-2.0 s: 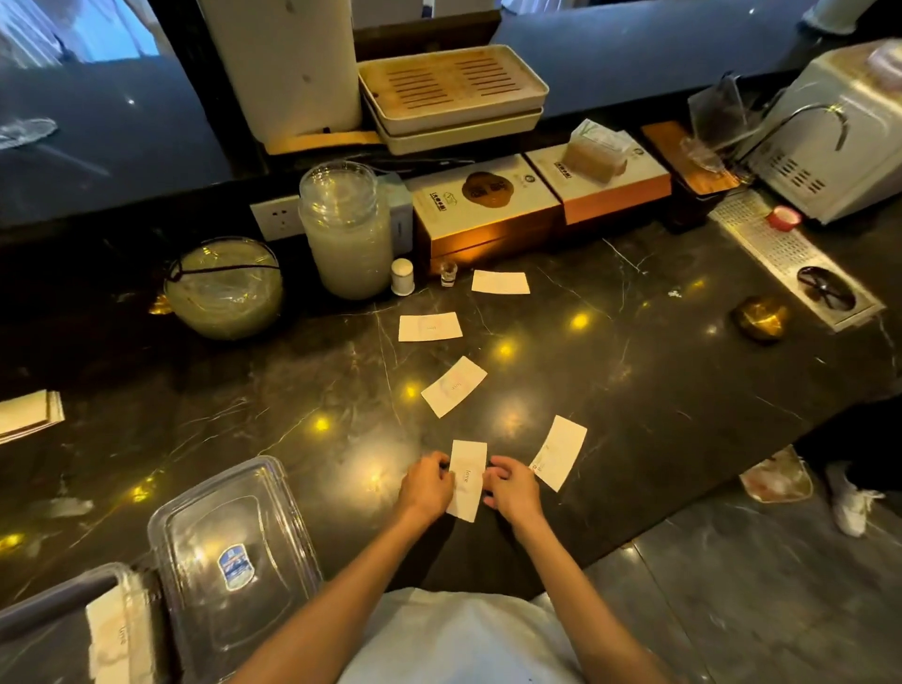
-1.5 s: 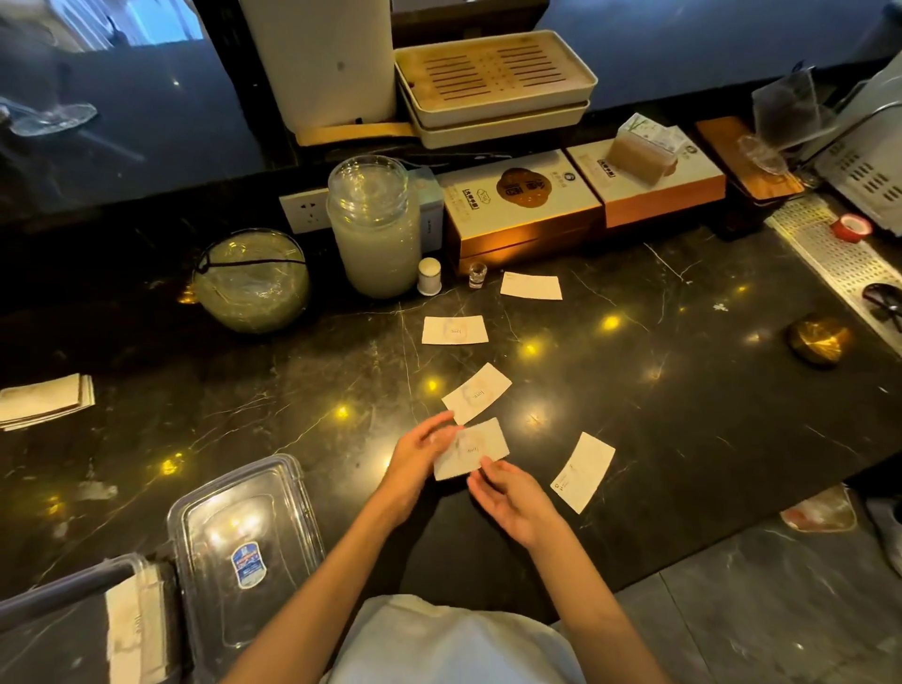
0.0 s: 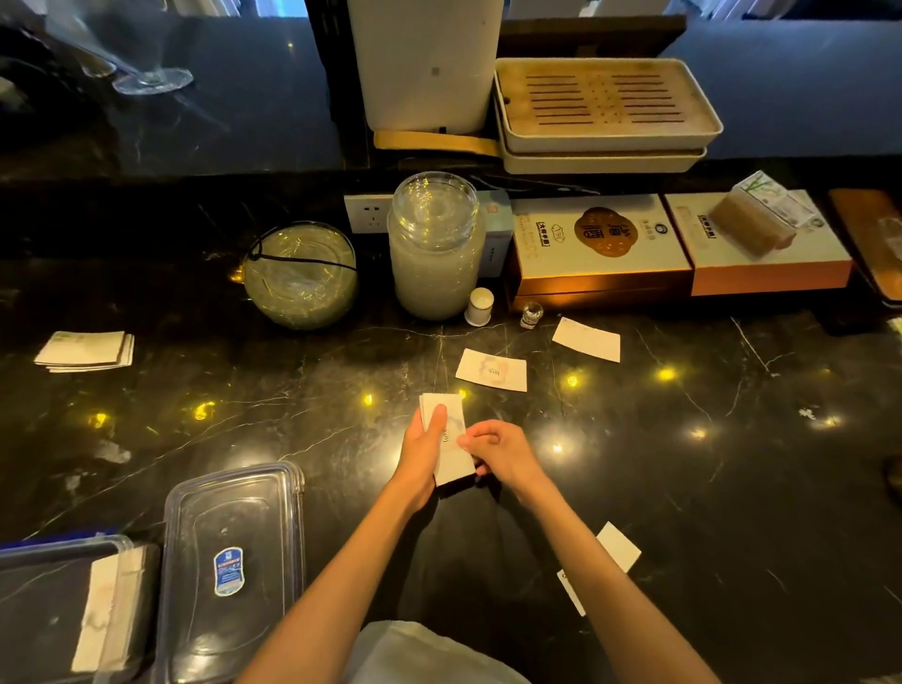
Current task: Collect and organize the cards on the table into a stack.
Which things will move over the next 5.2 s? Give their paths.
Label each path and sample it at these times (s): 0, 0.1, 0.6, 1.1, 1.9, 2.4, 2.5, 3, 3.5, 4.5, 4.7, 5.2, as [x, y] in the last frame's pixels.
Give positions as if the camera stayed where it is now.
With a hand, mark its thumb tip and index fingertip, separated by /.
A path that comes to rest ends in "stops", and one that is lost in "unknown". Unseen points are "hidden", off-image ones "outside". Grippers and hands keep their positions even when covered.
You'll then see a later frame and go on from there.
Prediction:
white paper card: [450, 439] [444, 435] [422, 427] hidden hidden hidden hidden hidden hidden hidden hidden hidden
white paper card: [492, 371] [492, 371] [484, 378] [486, 416] [436, 416] hidden hidden hidden hidden hidden hidden hidden
white paper card: [586, 340] [586, 340] [586, 340] [586, 340] [575, 359] [477, 475] [474, 491] [443, 544] [414, 562] hidden hidden hidden
white paper card: [600, 563] [600, 563] [600, 563] [600, 563] [600, 563] [600, 563] [600, 563] [594, 578] [597, 587] [194, 586] [81, 591] outside
left hand: [443, 409]/[448, 404] [436, 405]/[443, 400] [417, 395]/[425, 386] [480, 383]/[476, 384] [432, 383]/[436, 372] [468, 430]/[469, 424] [474, 453]/[471, 437] [447, 513]/[453, 500] [407, 519]/[421, 509] [177, 564]/[200, 530] [32, 567]/[81, 536] outside
right hand: [462, 439]/[463, 442] [466, 428]/[461, 433] [500, 379]/[505, 361] [498, 416]/[503, 422] [575, 355]/[583, 341] [491, 467]/[491, 465] [487, 483]/[489, 481] [595, 558]/[572, 521] [611, 588]/[618, 572] [197, 604]/[212, 592] [88, 605]/[109, 593] outside

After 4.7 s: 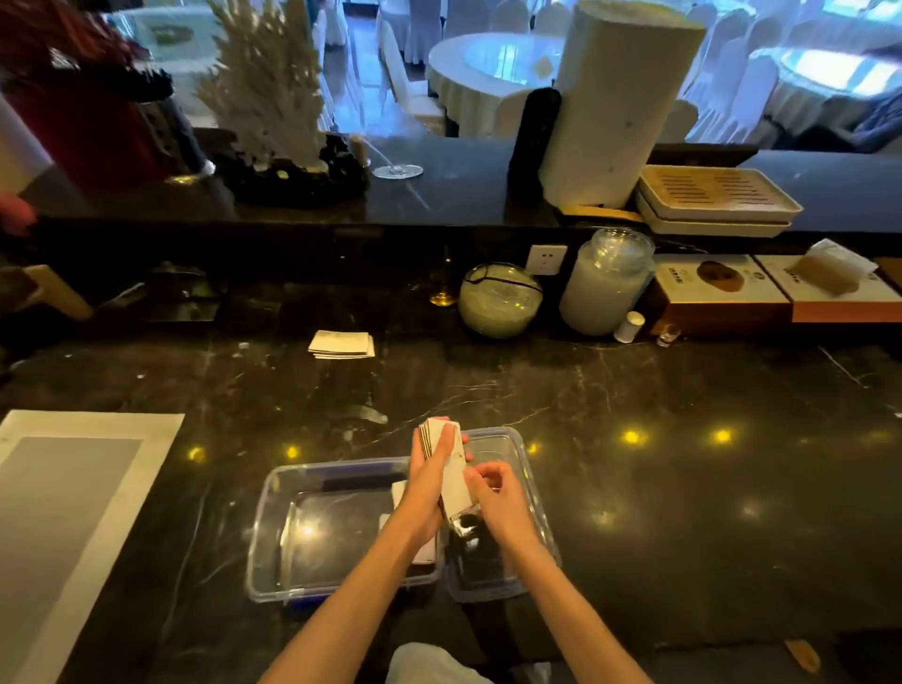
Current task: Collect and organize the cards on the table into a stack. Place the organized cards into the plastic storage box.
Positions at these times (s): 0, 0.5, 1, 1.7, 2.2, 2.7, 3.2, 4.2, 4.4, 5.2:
white paper card: [451, 470] [316, 414] [331, 378] [336, 376] [334, 356] hidden hidden hidden hidden hidden
stack of white cards: [341, 344] [341, 344] [341, 344] [341, 344] [341, 344] [344, 345] [345, 332] [341, 334] [343, 334] [342, 364]
left hand: [454, 432]/[453, 429] [314, 394]/[306, 375] [322, 383]/[321, 372] [321, 392]/[328, 372] [316, 365]/[320, 342] [330, 344]/[317, 335] [329, 338]/[324, 322] [329, 344]/[325, 315] [330, 343]/[328, 315] [320, 369]/[327, 352]
right hand: [469, 472]/[470, 472] [347, 431]/[355, 415] [358, 381]/[354, 365] [363, 388]/[357, 368] [358, 363]/[356, 342] [367, 336]/[363, 328] [367, 333]/[368, 321] [363, 354]/[364, 319] [366, 356]/[367, 319] [357, 376]/[360, 356]

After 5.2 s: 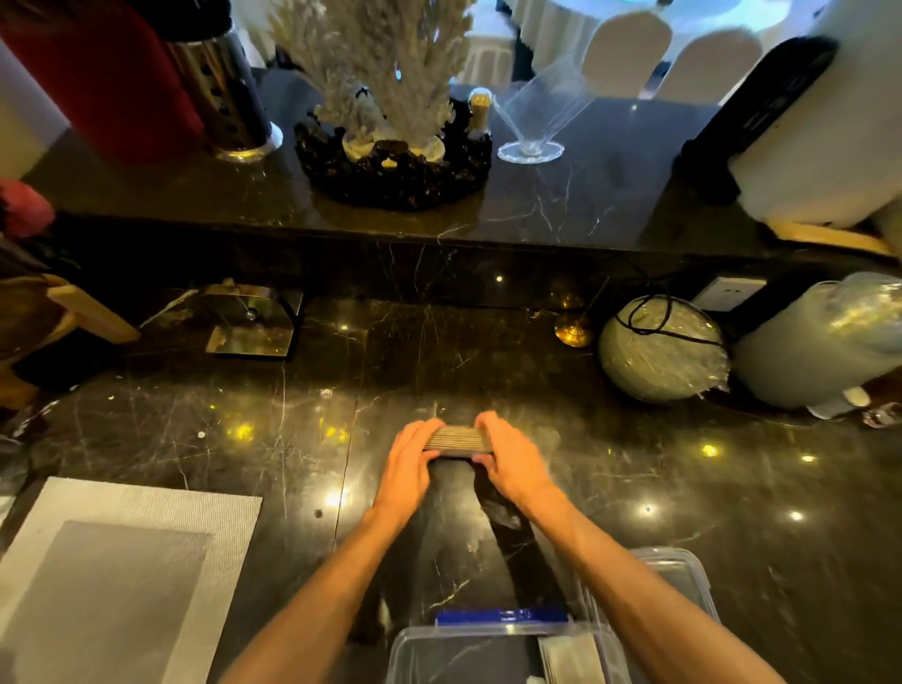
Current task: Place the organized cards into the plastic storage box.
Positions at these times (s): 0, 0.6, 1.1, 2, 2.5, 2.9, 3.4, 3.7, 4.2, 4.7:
stack of white cards: [458, 440] [469, 644] outside outside outside outside outside outside outside outside
left hand: [432, 450]/[440, 425] [454, 632]/[442, 586] outside outside outside/[389, 647] outside/[389, 644] outside/[394, 646] outside/[403, 654] outside/[403, 653] outside/[406, 658]
right hand: [477, 458]/[479, 427] outside/[467, 668] outside outside/[470, 683] outside/[487, 636] outside/[495, 641] outside outside outside outside

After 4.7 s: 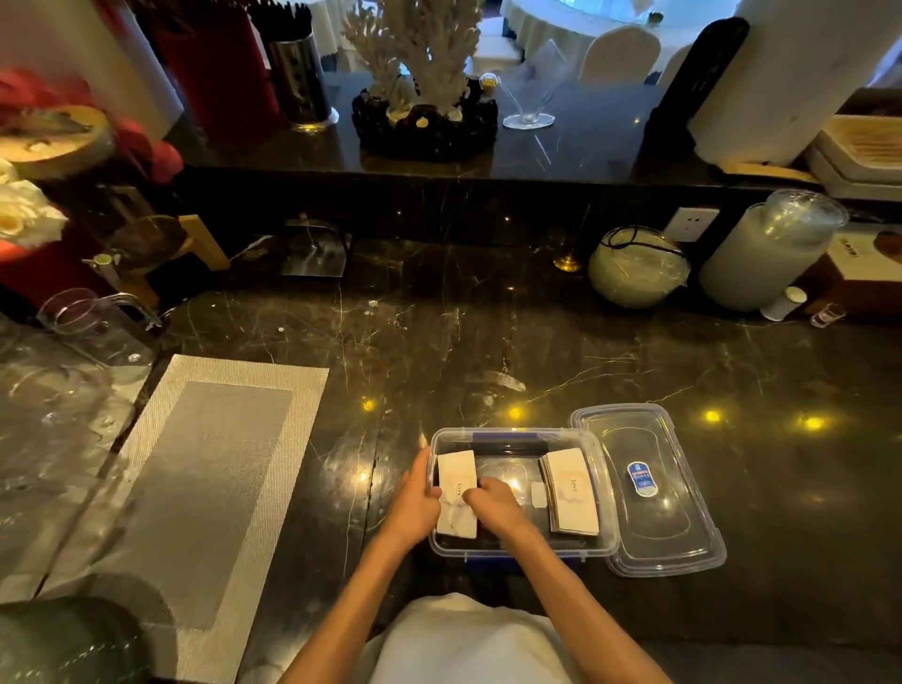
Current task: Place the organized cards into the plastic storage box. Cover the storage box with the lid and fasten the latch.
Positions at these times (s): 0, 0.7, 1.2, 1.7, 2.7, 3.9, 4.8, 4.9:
clear plastic lid with blue label: [641, 478] [641, 478] [645, 480] [675, 387] [520, 482] stops
left hand: [449, 489]/[443, 444] [600, 383]/[596, 367] [617, 423]/[609, 407] [617, 332]/[600, 330] [445, 486]/[430, 468] [460, 477]/[460, 409] [509, 433]/[523, 418] [509, 433]/[522, 416]
right hand: [462, 494]/[458, 490] [696, 514]/[677, 508] [702, 558]/[718, 552] [735, 454]/[757, 426] [602, 482]/[610, 452] [598, 492]/[611, 479] [598, 494]/[605, 489] [598, 493]/[605, 488]

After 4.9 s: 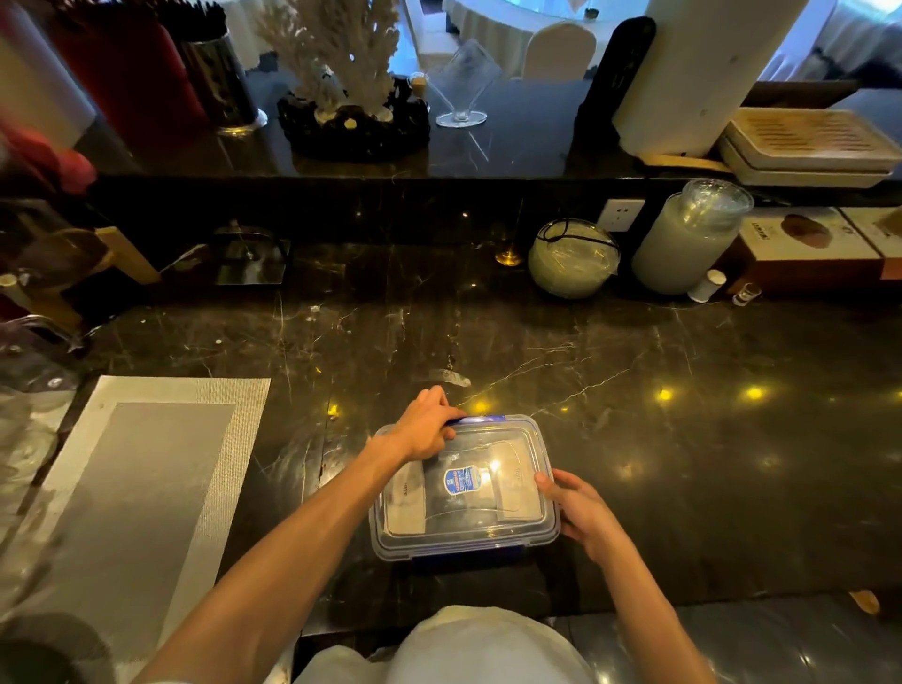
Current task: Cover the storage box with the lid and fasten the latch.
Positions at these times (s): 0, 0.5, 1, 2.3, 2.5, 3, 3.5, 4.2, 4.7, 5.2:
stack of white cards: [406, 496] [406, 496] [406, 496] [401, 488] [390, 471] [387, 452] [391, 405] [388, 281] [386, 245] [387, 238]
clear plastic storage box with blue latches: [464, 491] [463, 491] [463, 491] [461, 481] [449, 467] [444, 459] [443, 414] [430, 288] [424, 252] [424, 241]
clear plastic lid with blue label: [462, 479] [463, 480] [462, 479] [461, 469] [448, 457] [443, 452] [442, 408] [430, 282] [425, 246] [424, 237]
left hand: [450, 428]/[464, 410] [454, 577]/[438, 510] [428, 569]/[431, 510] [379, 497]/[370, 471] [369, 481]/[361, 453] [421, 486]/[409, 440] [432, 458]/[411, 412] [427, 325]/[404, 287] [422, 283]/[400, 246] [421, 273]/[400, 238]
right hand: [535, 479]/[545, 474] [506, 566]/[515, 500] [514, 564]/[515, 507] [565, 484]/[534, 479] [548, 475]/[520, 469] [481, 495]/[497, 445] [474, 450]/[489, 406] [454, 310]/[468, 280] [447, 273]/[460, 244] [446, 262]/[459, 237]

